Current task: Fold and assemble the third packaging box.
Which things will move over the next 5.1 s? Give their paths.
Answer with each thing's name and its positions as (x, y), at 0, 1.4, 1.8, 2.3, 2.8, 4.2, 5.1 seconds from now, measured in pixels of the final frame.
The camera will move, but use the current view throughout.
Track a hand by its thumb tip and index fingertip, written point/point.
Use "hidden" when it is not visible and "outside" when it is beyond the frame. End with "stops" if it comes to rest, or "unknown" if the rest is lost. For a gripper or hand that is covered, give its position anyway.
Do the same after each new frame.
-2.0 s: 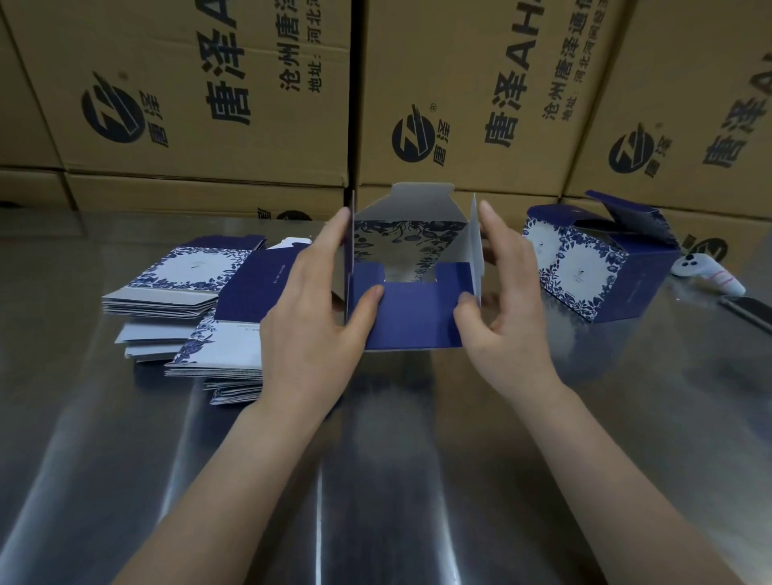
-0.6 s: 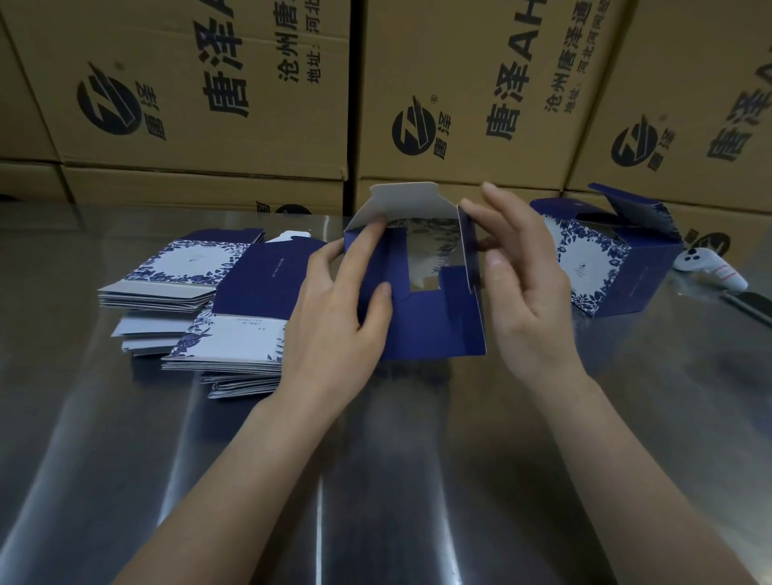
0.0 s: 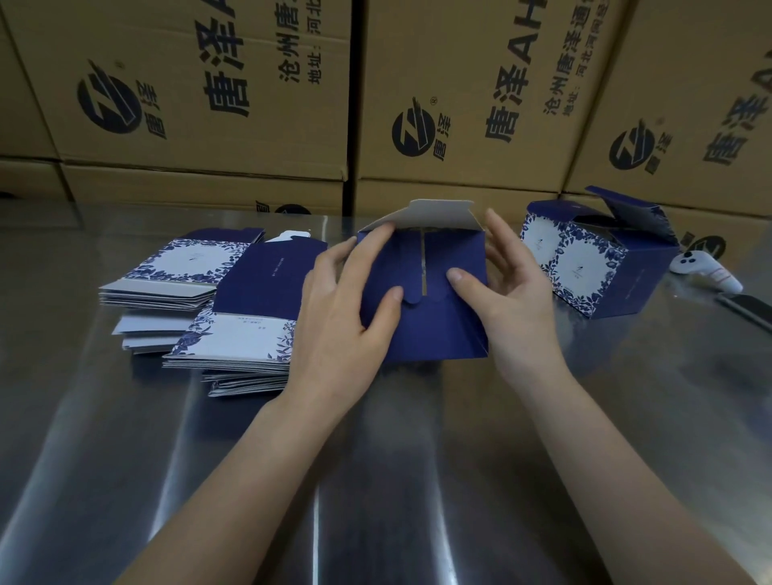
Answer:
navy and white floral packaging box: (419, 289) (413, 290) (411, 300) (413, 303) (415, 300) (429, 258) (418, 270)
left hand: (395, 292)/(388, 223) (394, 284)/(341, 206) (390, 292)/(347, 220) (392, 292)/(350, 239) (389, 284)/(348, 221) (382, 330)/(372, 260) (388, 283)/(352, 257)
right hand: (449, 273)/(482, 212) (426, 290)/(483, 205) (420, 295)/(462, 232) (422, 294)/(460, 243) (425, 289)/(466, 223) (500, 252)/(499, 225) (465, 277)/(468, 234)

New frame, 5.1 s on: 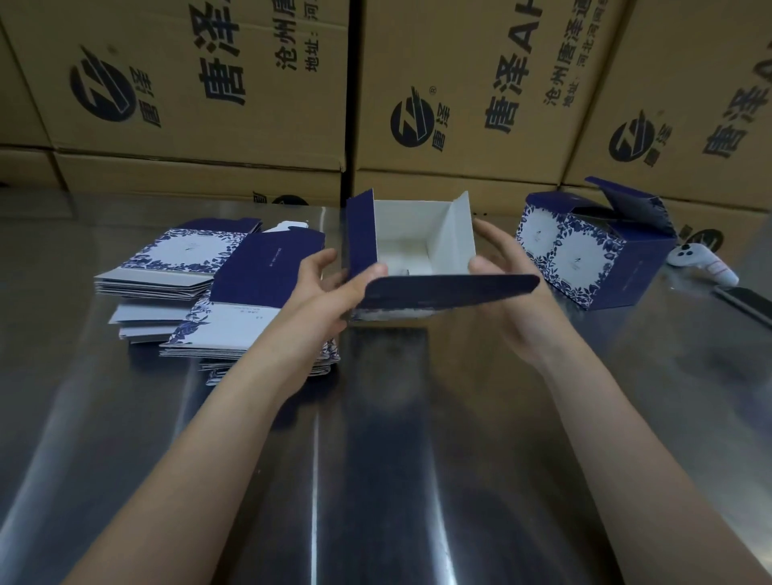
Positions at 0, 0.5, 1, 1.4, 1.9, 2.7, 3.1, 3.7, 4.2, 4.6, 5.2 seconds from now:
navy and white floral packaging box: (416, 259) (412, 268) (403, 276) (410, 312) (425, 287) (422, 301) (425, 298) (424, 296) (402, 288) (401, 267) (401, 262)
left hand: (386, 272)/(350, 247) (347, 289)/(371, 262) (345, 297)/(364, 289) (354, 299)/(375, 279) (355, 302)/(366, 304) (340, 280)/(348, 314) (344, 280)/(358, 309) (347, 282)/(357, 315) (328, 276)/(330, 308) (335, 258)/(364, 238) (385, 270)/(339, 217)
right hand: (463, 266)/(466, 223) (469, 281)/(467, 225) (441, 289)/(460, 210) (396, 277)/(376, 290) (393, 320)/(402, 332) (371, 302)/(387, 290) (368, 305)/(382, 274) (368, 304)/(364, 292) (531, 201)/(495, 186) (489, 302)/(468, 268) (438, 284)/(494, 194)

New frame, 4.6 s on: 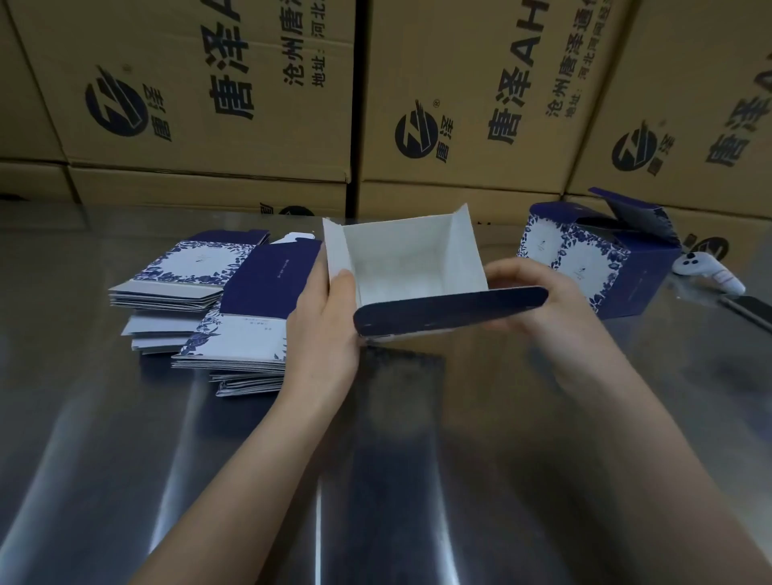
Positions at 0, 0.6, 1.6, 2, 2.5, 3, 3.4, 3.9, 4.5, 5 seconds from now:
navy and white floral packaging box: (408, 280) (408, 274) (445, 322) (425, 346) (428, 347) (420, 344) stops
left hand: (344, 271)/(372, 251) (392, 282)/(347, 231) (403, 286)/(378, 223) (415, 321)/(403, 257) (421, 327)/(419, 285) (360, 268)/(399, 277) (365, 297)/(383, 262) (364, 287)/(382, 260) (367, 284)/(372, 253) (366, 284)/(352, 238)
right hand: (494, 313)/(474, 281) (445, 297)/(498, 208) (506, 260)/(502, 264) (480, 274)/(484, 282) (472, 263)/(479, 260) (458, 281)/(446, 287) (461, 291)/(443, 278) (453, 300)/(432, 287) (456, 293)/(461, 259) (456, 297)/(458, 253)

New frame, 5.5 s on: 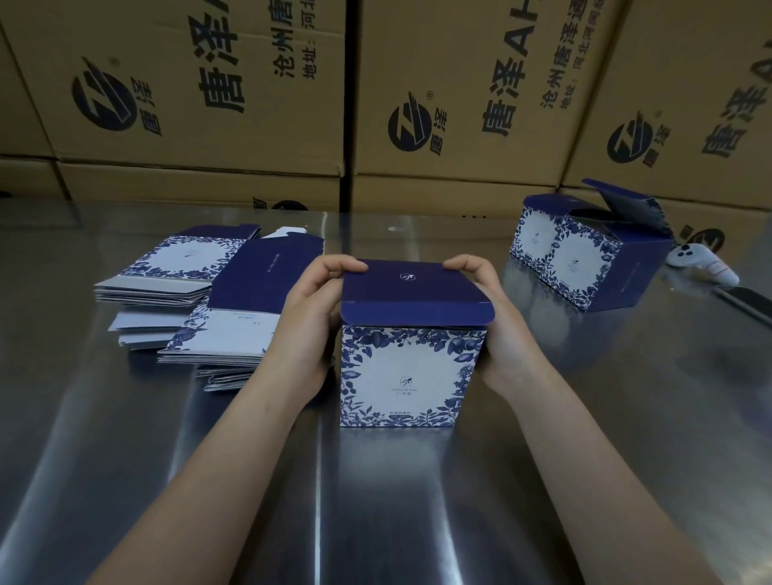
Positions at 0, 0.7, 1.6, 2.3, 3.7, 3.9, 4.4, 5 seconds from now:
navy and white floral packaging box: (410, 340) (405, 339) (401, 327) (400, 326) (398, 323) stops
left hand: (359, 279)/(362, 268) (352, 266)/(374, 272) (397, 315)/(387, 275) (391, 316)/(390, 283) (369, 302)/(382, 288) (367, 301)/(382, 287) (405, 302)/(409, 288) (387, 298)/(358, 239)
right hand: (445, 282)/(447, 266) (450, 282)/(437, 263) (421, 319)/(420, 279) (424, 309)/(420, 276) (434, 303)/(426, 283) (441, 300)/(430, 283) (432, 304)/(428, 287) (430, 304)/(428, 289)

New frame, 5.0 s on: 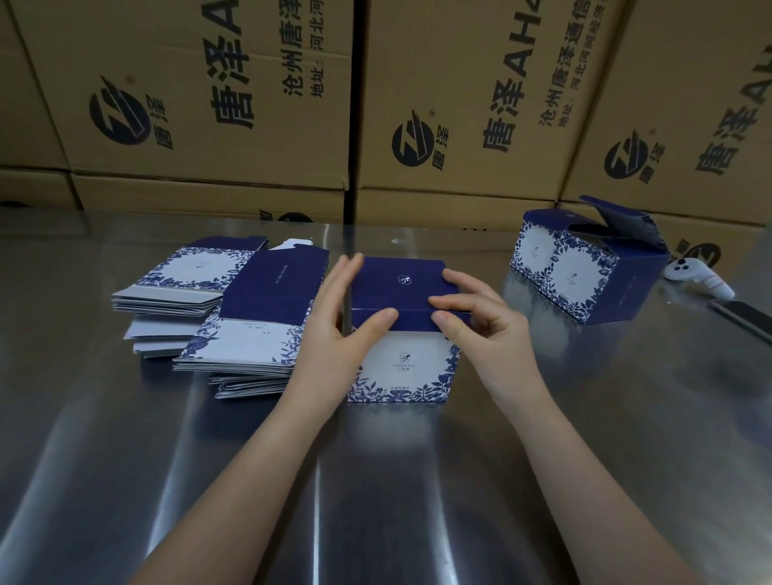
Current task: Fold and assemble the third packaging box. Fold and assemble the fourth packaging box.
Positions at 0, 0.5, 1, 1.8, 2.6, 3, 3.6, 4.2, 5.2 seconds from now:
navy and white floral packaging box: (403, 332) (408, 331) (522, 318) (642, 311) stops
navy and white floral box blank: (238, 287) (238, 287) (238, 287) (238, 287) (238, 287) (239, 284) (257, 286) (264, 280) (388, 223)
left hand: (394, 310)/(366, 254) (391, 318)/(378, 286) (433, 361)/(427, 328) (444, 393)/(445, 403) (264, 297)/(245, 269) (270, 323)/(243, 321) (277, 303)/(277, 316) (282, 305)/(275, 293) (283, 264)/(237, 241)
right hand: (434, 316)/(432, 302) (439, 324)/(441, 289) (574, 307)/(584, 281) (663, 287)/(692, 289) (388, 311)/(377, 293) (302, 316)/(317, 310) (323, 332)/(326, 321) (337, 325)/(336, 310) (473, 284)/(472, 244)

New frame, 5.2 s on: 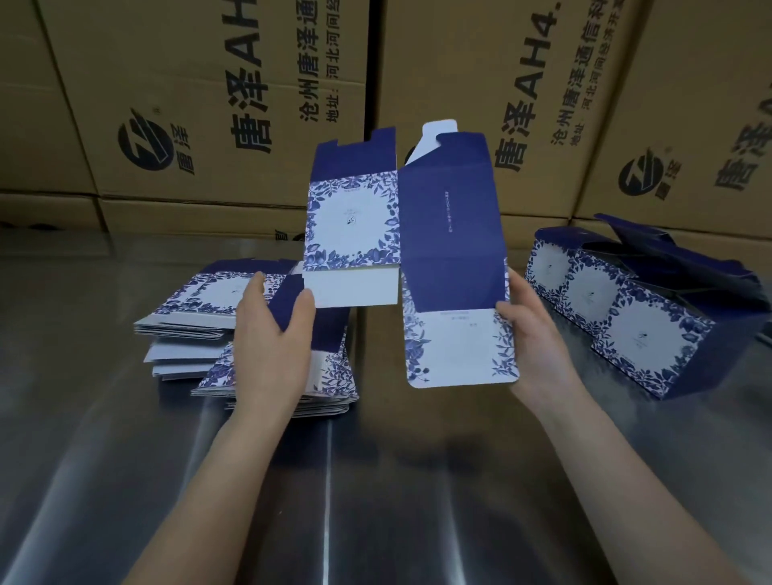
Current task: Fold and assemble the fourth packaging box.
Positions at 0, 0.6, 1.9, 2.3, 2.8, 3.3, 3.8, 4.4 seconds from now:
navy and white floral box blank: (404, 247) (388, 254) (363, 313) (360, 302) (355, 308) (379, 277) (417, 276) (448, 283)
left hand: (301, 289)/(256, 266) (316, 289)/(279, 253) unknown
right hand: (490, 308)/(488, 267) (498, 324)/(492, 287) (408, 338)/(397, 288) (439, 315)/(439, 257) (393, 341)/(394, 287) (409, 372)/(441, 250) (457, 343)/(513, 227) (481, 330)/(484, 259)

